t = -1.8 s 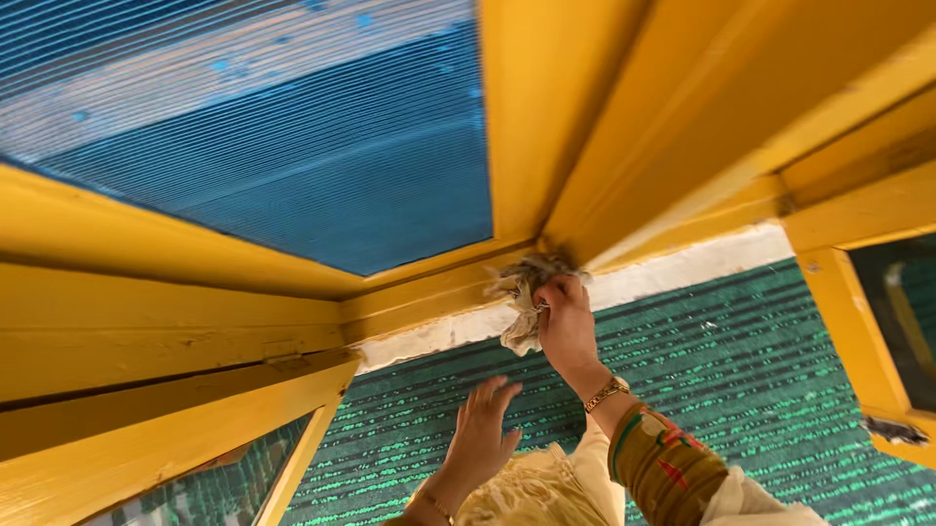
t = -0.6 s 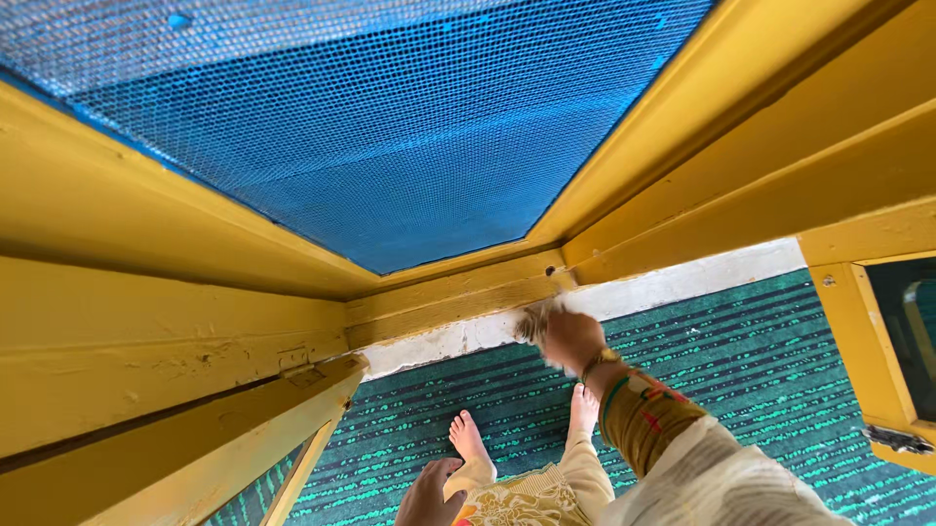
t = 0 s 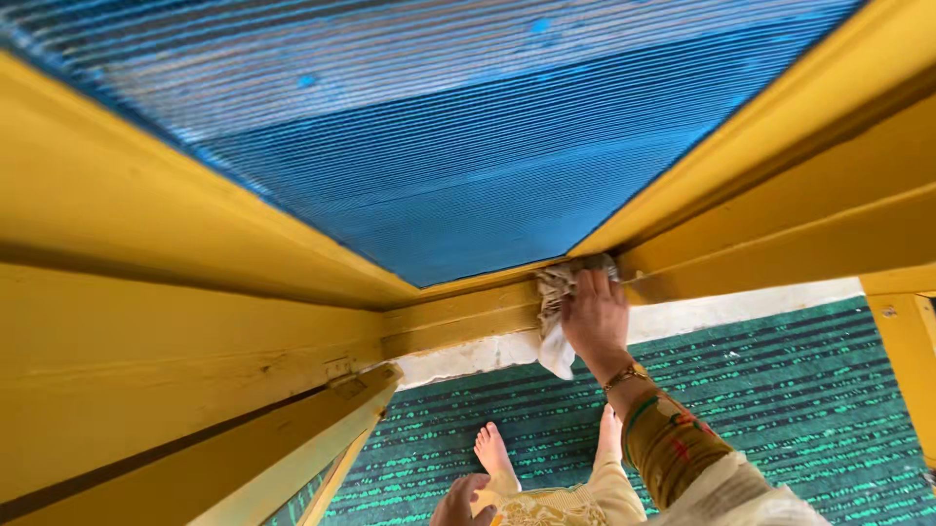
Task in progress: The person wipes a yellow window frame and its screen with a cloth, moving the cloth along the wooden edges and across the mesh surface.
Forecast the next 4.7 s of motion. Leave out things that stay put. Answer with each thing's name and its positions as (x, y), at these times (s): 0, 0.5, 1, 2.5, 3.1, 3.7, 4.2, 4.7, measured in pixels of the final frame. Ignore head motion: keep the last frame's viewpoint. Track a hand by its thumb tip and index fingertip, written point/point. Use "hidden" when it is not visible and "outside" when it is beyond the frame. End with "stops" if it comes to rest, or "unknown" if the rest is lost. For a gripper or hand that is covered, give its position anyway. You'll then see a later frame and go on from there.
grey-beige cleaning cloth: (559, 302) (417, 307) (401, 324) (434, 419) (725, 347) (676, 344) (801, 305) (793, 262)
left hand: (492, 511)/(485, 478) (473, 514)/(465, 481) (470, 514)/(459, 483) (392, 497)/(380, 481) (592, 445)/(570, 418) (621, 411)/(608, 369) (637, 427)/(633, 372) (698, 376)/(704, 319)
right hand: (565, 299)/(579, 282) (411, 346)/(388, 332) (403, 371)/(388, 358) (418, 477)/(400, 452) (756, 348)/(740, 340) (687, 375)/(672, 360) (797, 309)/(806, 304) (766, 289)/(772, 268)

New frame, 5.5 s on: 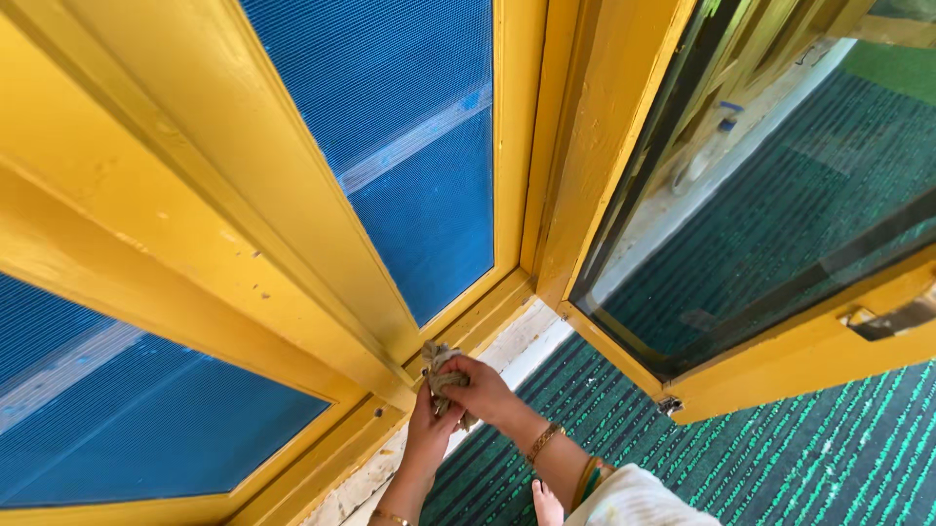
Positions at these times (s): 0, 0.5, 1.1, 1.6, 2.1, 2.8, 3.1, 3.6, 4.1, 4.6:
grey-beige cleaning cloth: (442, 377) (432, 390) (372, 384) (211, 382) (125, 355) outside hidden hidden hidden hidden
left hand: (459, 402)/(444, 374) (447, 403)/(424, 376) (367, 410)/(362, 402) (301, 439)/(268, 375) unknown
right hand: (444, 392)/(442, 378) (428, 396)/(424, 381) (371, 394)/(371, 383) (210, 442)/(178, 329) unknown

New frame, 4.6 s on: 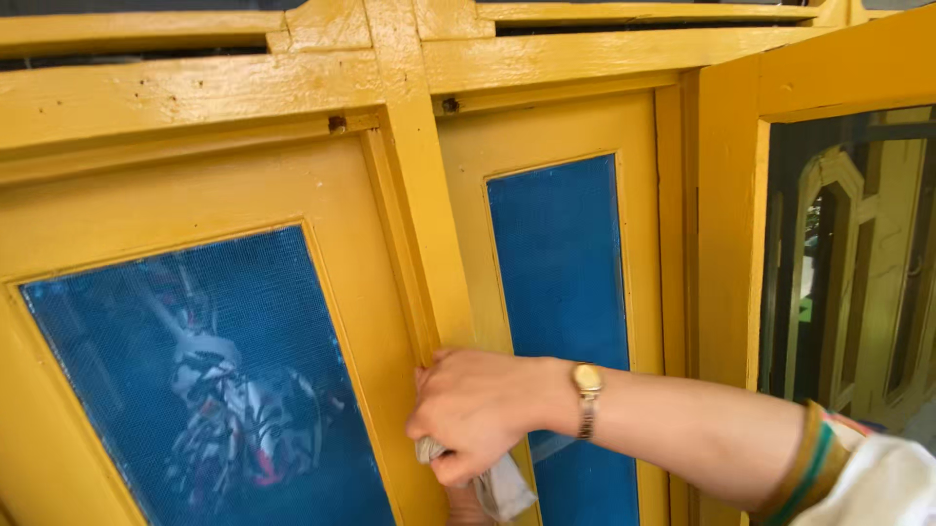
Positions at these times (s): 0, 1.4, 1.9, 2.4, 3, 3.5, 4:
grey-beige cleaning cloth: (483, 475) (520, 152) (676, 104) (670, 119) (638, 185) (503, 169) (587, 135)
left hand: (490, 420)/(454, 390) (515, 421)/(451, 384) (524, 423)/(453, 387) (518, 422)/(458, 384) (518, 431)/(461, 385) (523, 430)/(466, 381) (529, 431)/(472, 384)
right hand: (447, 450)/(442, 423) (526, 128)/(519, 113) (677, 83)/(694, 74) (682, 76)/(697, 72) (657, 143)/(656, 137) (561, 110)/(559, 111) (637, 89)/(635, 104)

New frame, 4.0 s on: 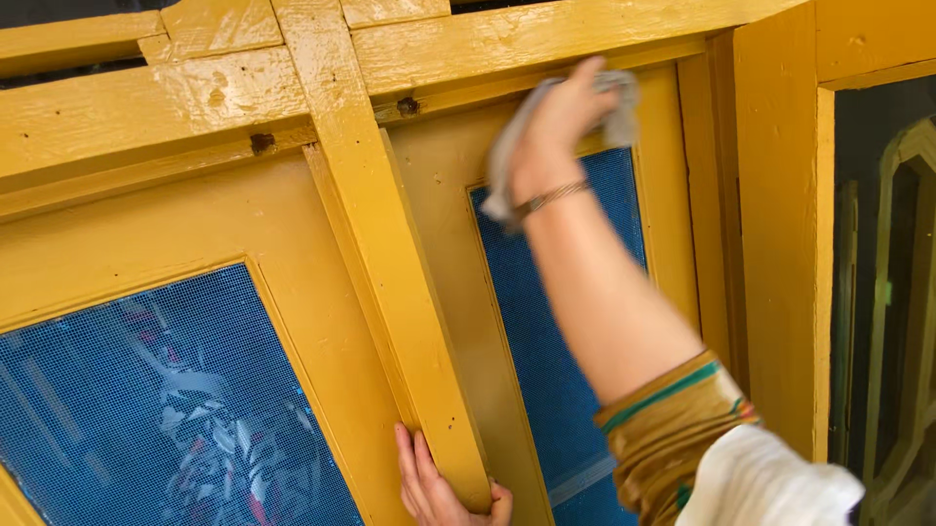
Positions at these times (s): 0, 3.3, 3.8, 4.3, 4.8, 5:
grey-beige cleaning cloth: (548, 124) (719, 149) (717, 163) (725, 284) (696, 345) (645, 271)
left hand: (485, 484)/(412, 437) (471, 522)/(405, 469) (475, 513)/(408, 468) (465, 489)/(404, 455) (474, 503)/(405, 458) (477, 499)/(407, 453)
right hand: (599, 63)/(606, 80) (684, 164)/(692, 142) (681, 153)/(687, 119) (694, 275)/(699, 266) (677, 287)/(674, 281) (669, 260)/(677, 234)

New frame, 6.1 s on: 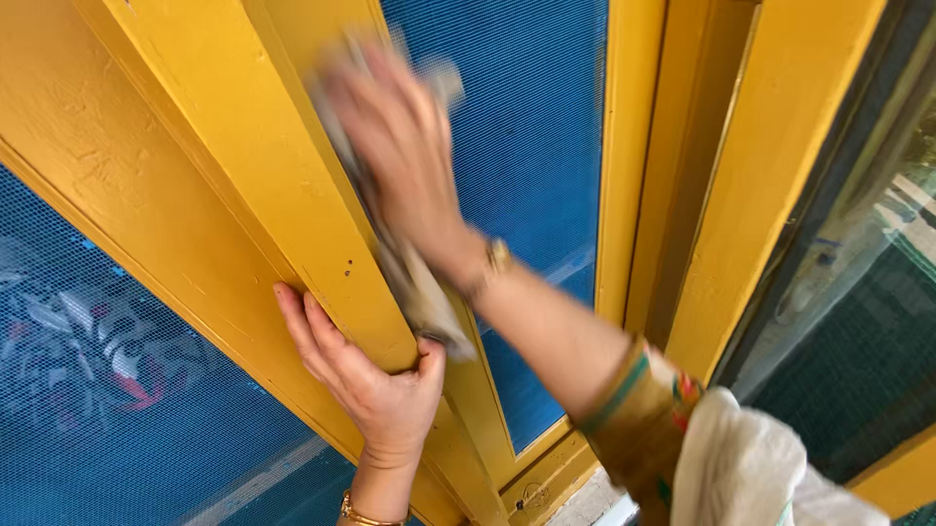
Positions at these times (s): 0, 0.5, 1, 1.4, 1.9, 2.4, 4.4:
grey-beige cleaning cloth: (395, 212) (515, 458) (282, 289) (458, 442) (501, 463) hidden (441, 503)
left hand: (412, 335)/(303, 295) (413, 332)/(303, 297) (454, 420)/(381, 387) (386, 443)/(329, 412) (420, 221)/(270, 177) (471, 458)/(410, 429) outside
right hand: (371, 154)/(345, 114) (500, 414)/(488, 413) (291, 173)/(274, 82) (440, 454)/(463, 419) (488, 448)/(517, 375) unknown

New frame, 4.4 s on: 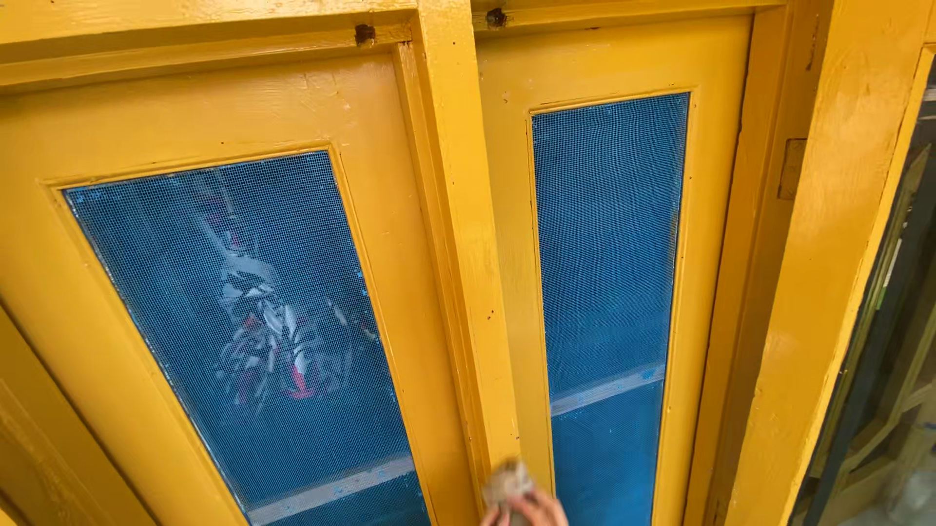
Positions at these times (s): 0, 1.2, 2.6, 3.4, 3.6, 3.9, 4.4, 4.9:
grey-beige cleaning cloth: (507, 487) hidden outside (491, 251) (507, 410) (559, 525) (462, 324) outside
right hand: (499, 508)/(502, 450) (470, 314)/(504, 259) (460, 312)/(465, 283) (489, 418)/(500, 349) (527, 486)/(528, 429) outside/(551, 475) (440, 332)/(478, 295) outside/(511, 502)

